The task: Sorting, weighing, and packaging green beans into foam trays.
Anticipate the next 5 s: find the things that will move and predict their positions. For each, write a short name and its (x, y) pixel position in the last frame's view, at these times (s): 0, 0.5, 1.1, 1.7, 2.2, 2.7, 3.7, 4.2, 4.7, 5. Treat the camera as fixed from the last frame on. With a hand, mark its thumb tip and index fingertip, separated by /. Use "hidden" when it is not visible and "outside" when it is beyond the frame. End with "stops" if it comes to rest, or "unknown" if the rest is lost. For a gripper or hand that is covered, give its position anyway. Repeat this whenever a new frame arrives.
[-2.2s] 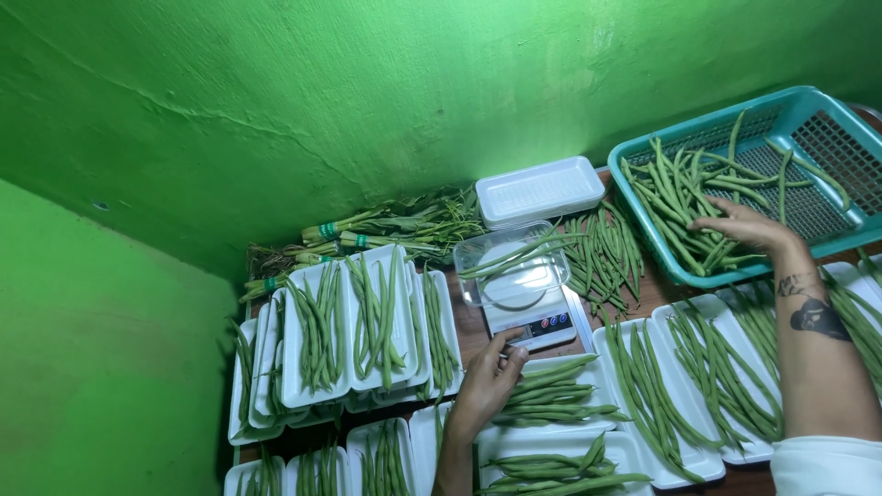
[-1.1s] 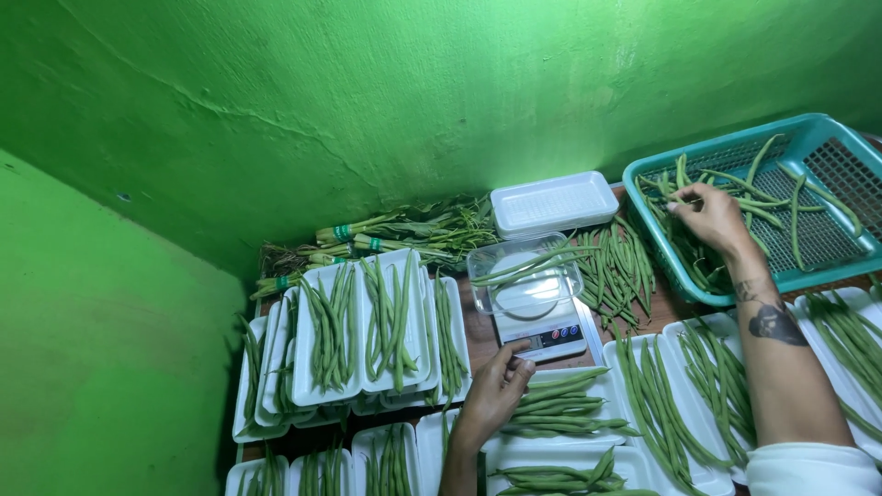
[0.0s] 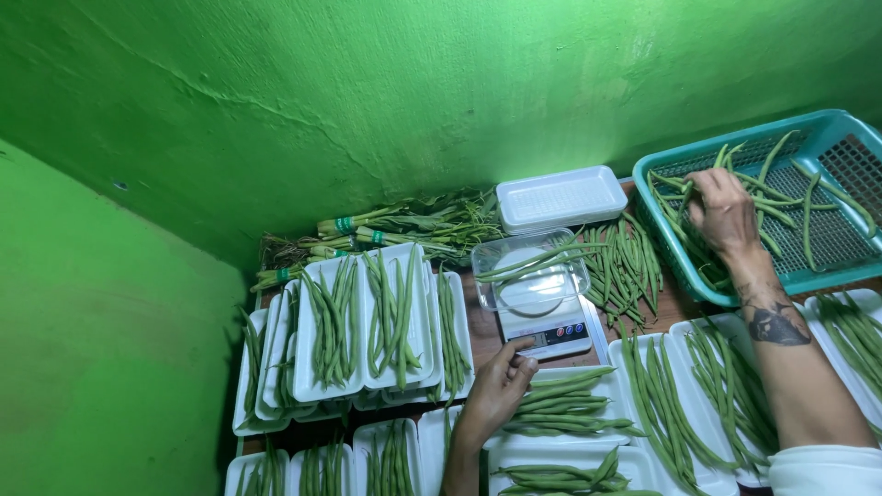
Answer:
long green bean: hidden hidden (658, 213) (511, 331) (531, 319) (607, 317) (546, 277) stops
thick green bean: hidden hidden hidden hidden hidden hidden hidden (694, 251) (788, 257) (585, 338)
left hand: (534, 359)/(534, 340) (538, 360)/(537, 342) (542, 342)/(550, 326) (495, 319)/(513, 310) (539, 336)/(552, 351) (542, 368)/(554, 364) (495, 306)/(470, 274) (511, 323)/(501, 298) (531, 332)/(540, 320) (571, 321)/(584, 312)
right hand: (697, 192)/(693, 172) (711, 189)/(678, 162) (772, 233)/(782, 219) (560, 342)/(546, 320) (539, 325)/(526, 318) (671, 273)/(662, 266) (612, 250)/(644, 215) (721, 291)/(721, 281) (874, 257)/(876, 253) (624, 301)/(624, 297)

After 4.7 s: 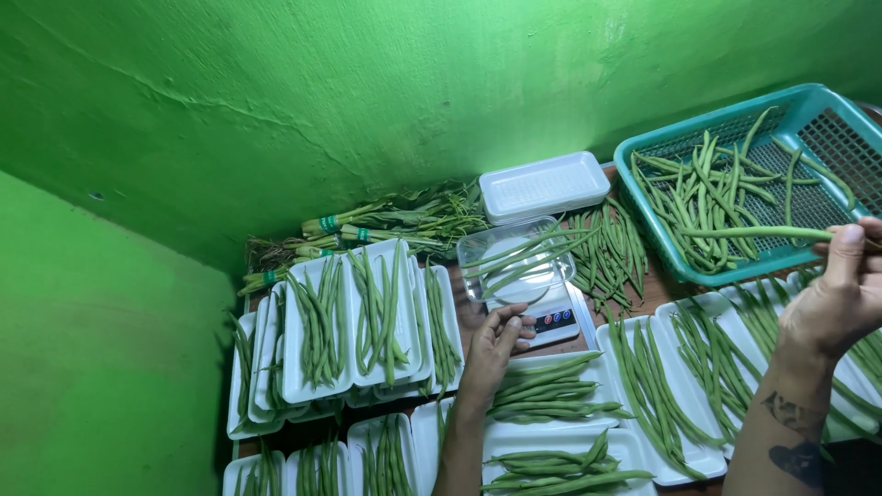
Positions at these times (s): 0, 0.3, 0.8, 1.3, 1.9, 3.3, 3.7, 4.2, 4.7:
thick green bean: (765, 231) (570, 322) (593, 290) (582, 294) (593, 283) hidden hidden hidden hidden
slender green bean: hidden hidden hidden hidden hidden (684, 216) (609, 273) (536, 348) (566, 292)
left hand: (517, 319)/(527, 306) (554, 306)/(568, 296) (552, 335)/(556, 327) (545, 336)/(554, 331) (541, 335)/(549, 329) (508, 331)/(506, 317) (529, 321)/(533, 306) (525, 311)/(535, 309) (560, 353)/(567, 349)
right hand: (848, 227)/(849, 223) (606, 284)/(606, 280) (622, 247)/(630, 257) (558, 315)/(557, 302) (608, 266)/(604, 258) (683, 198)/(693, 199) (625, 277)/(615, 275) (554, 308)/(538, 293) (606, 272)/(597, 271)

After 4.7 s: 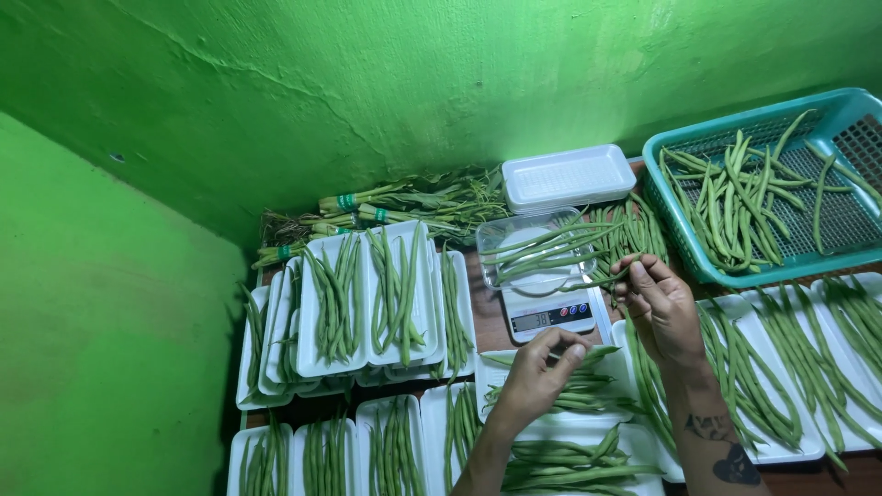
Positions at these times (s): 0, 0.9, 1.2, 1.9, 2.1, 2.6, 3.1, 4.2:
curved green bean: hidden hidden hidden (777, 158) (703, 202) (577, 297) (568, 238) hidden
left hand: (581, 347)/(587, 343) (500, 318)/(490, 296) (514, 315)/(511, 296) (526, 320)/(525, 300) (539, 317)/(544, 302) (564, 317)/(572, 318) (494, 310)/(475, 284) (501, 323)/(493, 300)
right hand: (631, 268)/(622, 266) (680, 187)/(677, 166) (682, 203)/(686, 191) (772, 168)/(776, 162) (720, 198)/(714, 185) (578, 301)/(561, 295) (595, 239)/(616, 213) (743, 244)/(736, 233)

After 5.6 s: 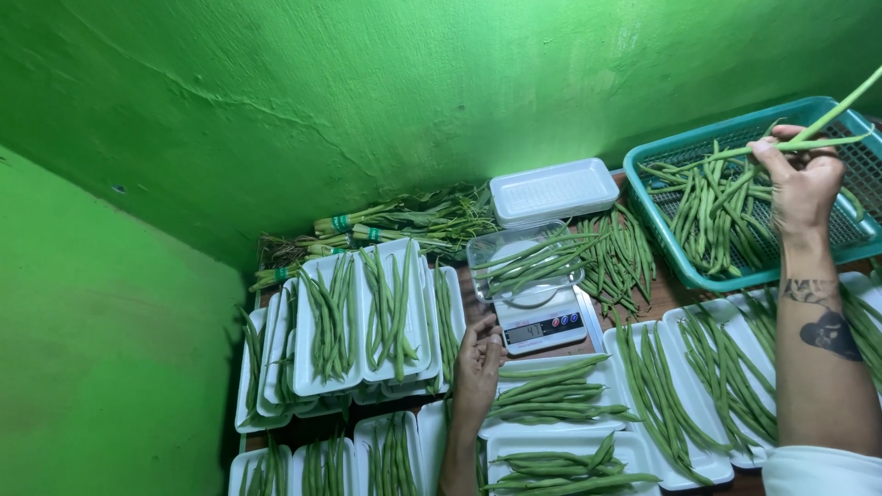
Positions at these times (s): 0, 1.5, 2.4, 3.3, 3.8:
thin green bean: (786, 146) (716, 210) (560, 283) hidden hidden
right hand: (751, 148)/(764, 136) (721, 221)/(727, 215) (604, 275)/(609, 250) (662, 301)/(666, 283) (610, 218)/(608, 200)

